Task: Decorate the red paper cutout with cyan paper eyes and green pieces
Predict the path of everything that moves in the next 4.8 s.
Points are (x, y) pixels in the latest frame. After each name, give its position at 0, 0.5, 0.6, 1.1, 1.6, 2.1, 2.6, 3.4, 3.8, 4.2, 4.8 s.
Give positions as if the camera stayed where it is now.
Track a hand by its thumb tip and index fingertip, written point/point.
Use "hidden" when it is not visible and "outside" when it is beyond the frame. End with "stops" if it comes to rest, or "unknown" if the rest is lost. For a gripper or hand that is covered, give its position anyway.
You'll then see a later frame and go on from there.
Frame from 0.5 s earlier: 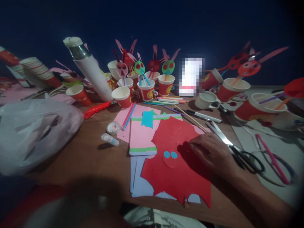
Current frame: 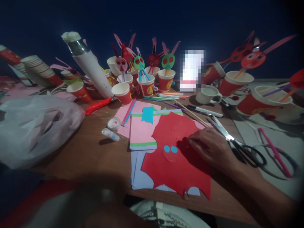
round red paper face with cyan eyes: (170, 153) (170, 153) (170, 153) (170, 153) (168, 152) (173, 150) (179, 148) (177, 135) (178, 138) stops
right hand: (190, 141)/(188, 141) (191, 140)/(188, 140) (190, 140)/(186, 138) (170, 165)/(165, 137) (171, 157)/(164, 138) (175, 158)/(163, 146) (182, 146)/(176, 132) (187, 130)/(184, 132) (187, 132)/(191, 141) (186, 131)/(190, 141) (185, 134)/(189, 143)

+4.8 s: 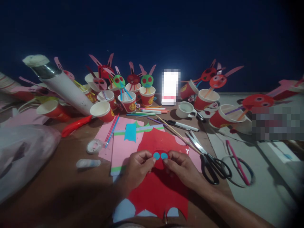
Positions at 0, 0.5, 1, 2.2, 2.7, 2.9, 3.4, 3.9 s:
black pen with clear barrel: (176, 126) (176, 126) (176, 126) (176, 126) (176, 126) (176, 126) (173, 124) (172, 121)
left hand: (156, 158)/(152, 165) (151, 153)/(150, 161) (155, 184)/(161, 185) (169, 201)/(162, 178) (168, 202)/(164, 176) (168, 201)/(164, 176) (168, 197)/(164, 174) (167, 195)/(163, 175)
right hand: (163, 159)/(168, 166) (168, 153)/(171, 163) (166, 160)/(171, 168) (164, 167)/(163, 171) unknown

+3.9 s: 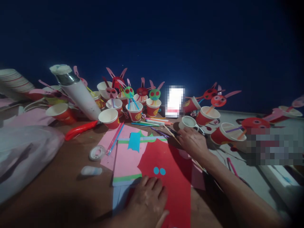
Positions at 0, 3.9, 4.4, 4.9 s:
black pen with clear barrel: (176, 134) (174, 162) (175, 163) (183, 164)
black pen cap: hidden (159, 155) (161, 155) (171, 153)
right hand: (179, 134)/(181, 136) (170, 164)/(167, 166) (171, 164)/(167, 165) (177, 166)/(173, 167)

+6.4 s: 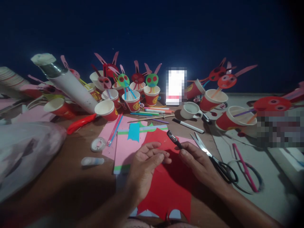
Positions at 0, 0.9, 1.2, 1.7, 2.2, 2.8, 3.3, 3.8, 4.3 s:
black pen with clear barrel: (183, 149) (183, 150) (183, 150) (182, 150) (182, 151) (175, 162) (186, 155) (202, 169) (206, 166)
black pen cap: (172, 137) (172, 137) (171, 138) (171, 138) (171, 139) (156, 156) (161, 174) (167, 195) (170, 196)
left hand: (165, 153)/(159, 145) (166, 156)/(162, 147) (164, 158)/(162, 148) (165, 156)/(163, 148) (166, 155)/(163, 149) (167, 156)/(166, 152) unknown
right hand: (181, 150)/(176, 151) (180, 151)/(177, 151) (180, 151)/(176, 152) (180, 151)/(176, 152) (180, 151)/(176, 153) (173, 164)/(172, 168) (182, 157)/(175, 156) (198, 164)/(186, 146) (191, 159)/(179, 158)

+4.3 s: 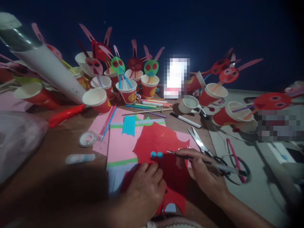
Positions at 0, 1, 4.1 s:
black pen with clear barrel: (207, 163) (194, 169) (193, 169)
left hand: (164, 195)/(160, 185) (165, 183)/(163, 182) (165, 184)/(163, 182)
right hand: (191, 156)/(177, 154) (174, 160)/(174, 158) (173, 159)/(173, 158)

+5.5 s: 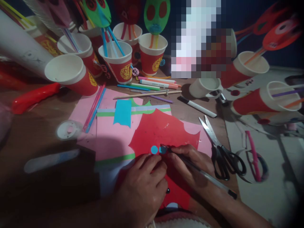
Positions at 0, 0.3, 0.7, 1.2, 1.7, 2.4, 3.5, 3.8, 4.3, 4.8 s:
black pen with clear barrel: (199, 171) (206, 176) (210, 189) (207, 172) (221, 180) (192, 173) (186, 176) (185, 175) (189, 178) (189, 177)
black pen cap: (168, 191) (167, 191) (166, 191) (162, 199) (162, 197) stops
left hand: (166, 185)/(163, 183) (167, 186)/(164, 183) (167, 188)/(165, 184) (163, 195)/(159, 191) (163, 194)/(159, 188) (158, 188)/(160, 184) (159, 185)/(159, 184) stops
right hand: (173, 156)/(172, 154) (176, 162)/(177, 160) (181, 170)/(178, 168) (184, 153)/(179, 145) (206, 168)/(181, 149) (164, 158)/(165, 160) (159, 158)/(161, 159) (158, 157)/(160, 157) (162, 161)/(164, 163) (161, 159)/(163, 160)

